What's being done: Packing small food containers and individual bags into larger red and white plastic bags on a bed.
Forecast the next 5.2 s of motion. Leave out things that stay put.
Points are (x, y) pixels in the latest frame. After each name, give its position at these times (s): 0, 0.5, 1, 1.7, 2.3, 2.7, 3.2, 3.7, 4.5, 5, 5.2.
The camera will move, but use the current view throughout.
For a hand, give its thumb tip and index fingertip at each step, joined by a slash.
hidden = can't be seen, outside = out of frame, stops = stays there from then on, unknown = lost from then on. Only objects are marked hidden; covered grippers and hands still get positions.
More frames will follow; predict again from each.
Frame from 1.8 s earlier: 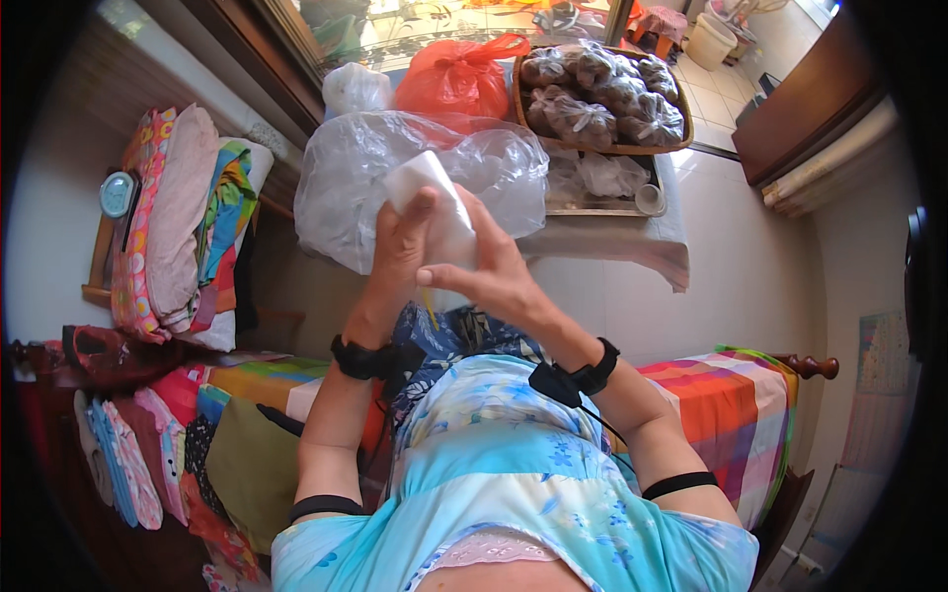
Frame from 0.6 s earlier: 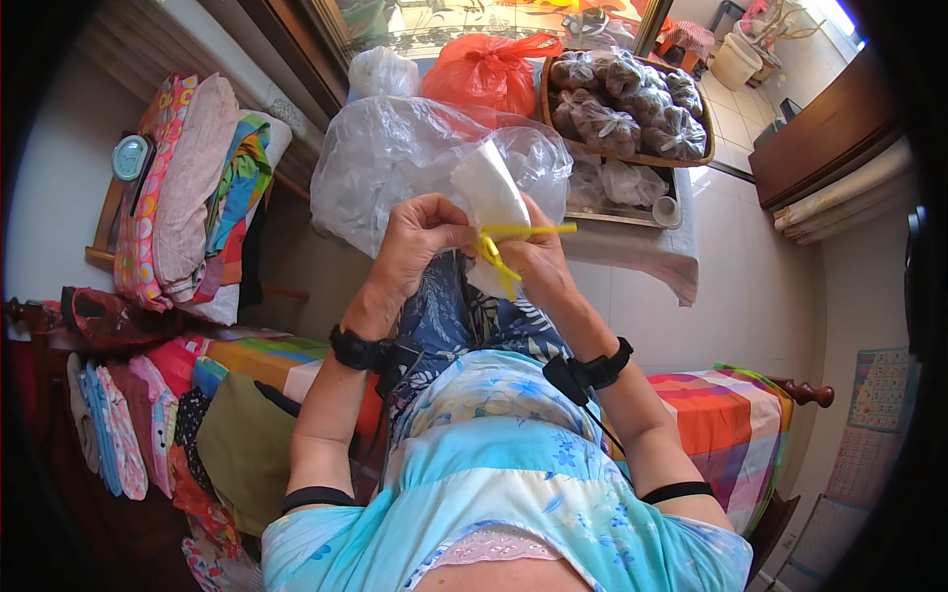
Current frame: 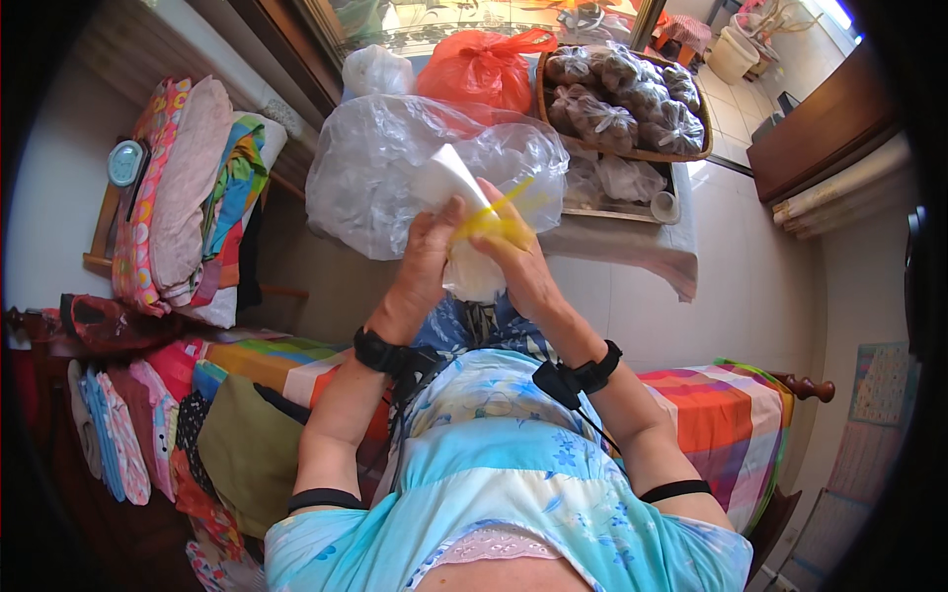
white folded bag bundle with yellow tie: (468, 222) (442, 219) (441, 205) (444, 221) (398, 254) (440, 243) (411, 255) (374, 255) (428, 266) (438, 227) (445, 264)
small clear plastic bag: (582, 181) (582, 181) (582, 181) (582, 181) (580, 175) (564, 197) (493, 254) (465, 241) (439, 212) (424, 225) (429, 261)
left hand: (454, 200)/(475, 199) (433, 192)/(452, 193) (435, 186)/(448, 186) (445, 213)/(446, 212) (405, 246)/(407, 244) (452, 246)/(451, 203) (431, 256)/(431, 226) (401, 255)/(394, 226) (443, 242)/(460, 239) (414, 199)/(438, 200) (427, 235)/(450, 237)
right hand: (478, 232)/(479, 186) (517, 201)/(509, 175) (451, 273)/(449, 232) (466, 251)/(459, 236) (581, 202)/(578, 196) (625, 188)/(611, 184) (560, 209)/(539, 223) (532, 222)/(528, 234) (483, 252)/(479, 232) (443, 282)/(451, 290) (461, 276)/(463, 272)

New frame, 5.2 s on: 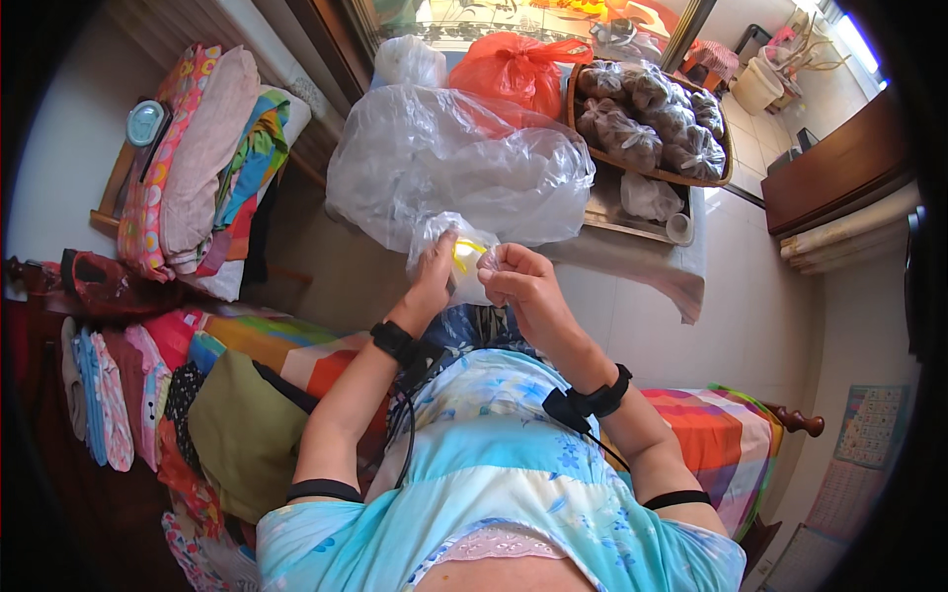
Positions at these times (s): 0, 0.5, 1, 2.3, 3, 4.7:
white folded bag bundle with yellow tie: (462, 260) (466, 281) (467, 282) (478, 327) (458, 324) (499, 302)
small clear plastic bag: (452, 255) (450, 275) (467, 283) (474, 320) (457, 314) (507, 297)
left hand: (448, 229)/(470, 234) (465, 298)/(443, 302) (413, 294)/(398, 287) (481, 322)/(510, 270) (455, 280)/(466, 266) (485, 299)/(480, 297)
right hand: (484, 274)/(486, 270) (500, 284)/(494, 271) (522, 312)/(526, 299) (483, 284)/(475, 280) (490, 298)/(471, 278) (491, 301)/(489, 306)

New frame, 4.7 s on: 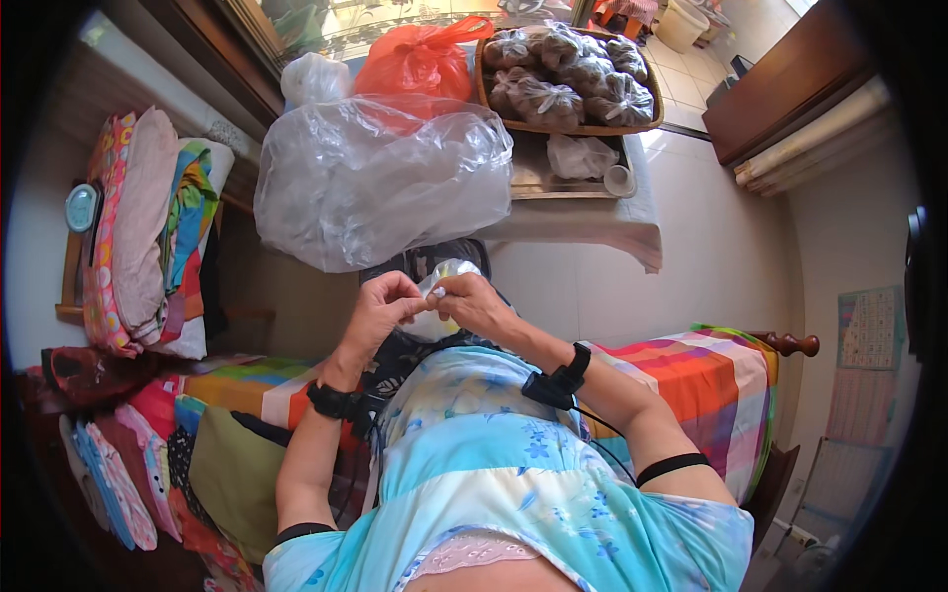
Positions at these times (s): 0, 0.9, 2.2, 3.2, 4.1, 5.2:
white folded bag bundle with yellow tie: (441, 300) (445, 309) (443, 275) (545, 152) stops
small clear plastic bag: (441, 296) (446, 303) (443, 278) (541, 156) stops
large clear plastic bag: (382, 181) (382, 181) (382, 181) (382, 181) (391, 185) (394, 205)
knotted clear bag of brown food: (547, 104) (547, 104) (547, 104) (547, 104) (538, 93) (435, 164)
left hand: (425, 302)/(420, 301) (427, 298)/(433, 305) (426, 280)/(429, 286) (380, 257)/(378, 247) (316, 259)/(323, 257) (378, 277)/(383, 278)
right hand: (433, 301)/(434, 306) (432, 311)/(429, 306) (460, 278)/(472, 263) (550, 182)/(562, 160) (564, 86)/(563, 82) (450, 155)/(441, 146)

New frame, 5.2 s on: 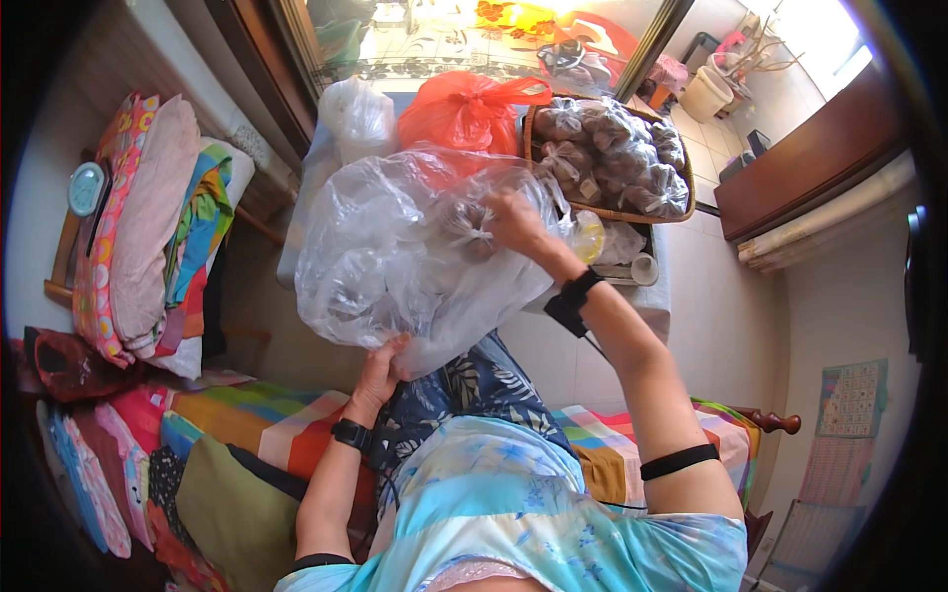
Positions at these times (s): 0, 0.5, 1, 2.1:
knotted clear bag of brown food: (609, 126) (609, 126) (611, 130) (428, 217)
right hand: (491, 222)/(483, 210) (601, 126)/(623, 102) (625, 126)/(627, 122) (439, 194)/(445, 200)

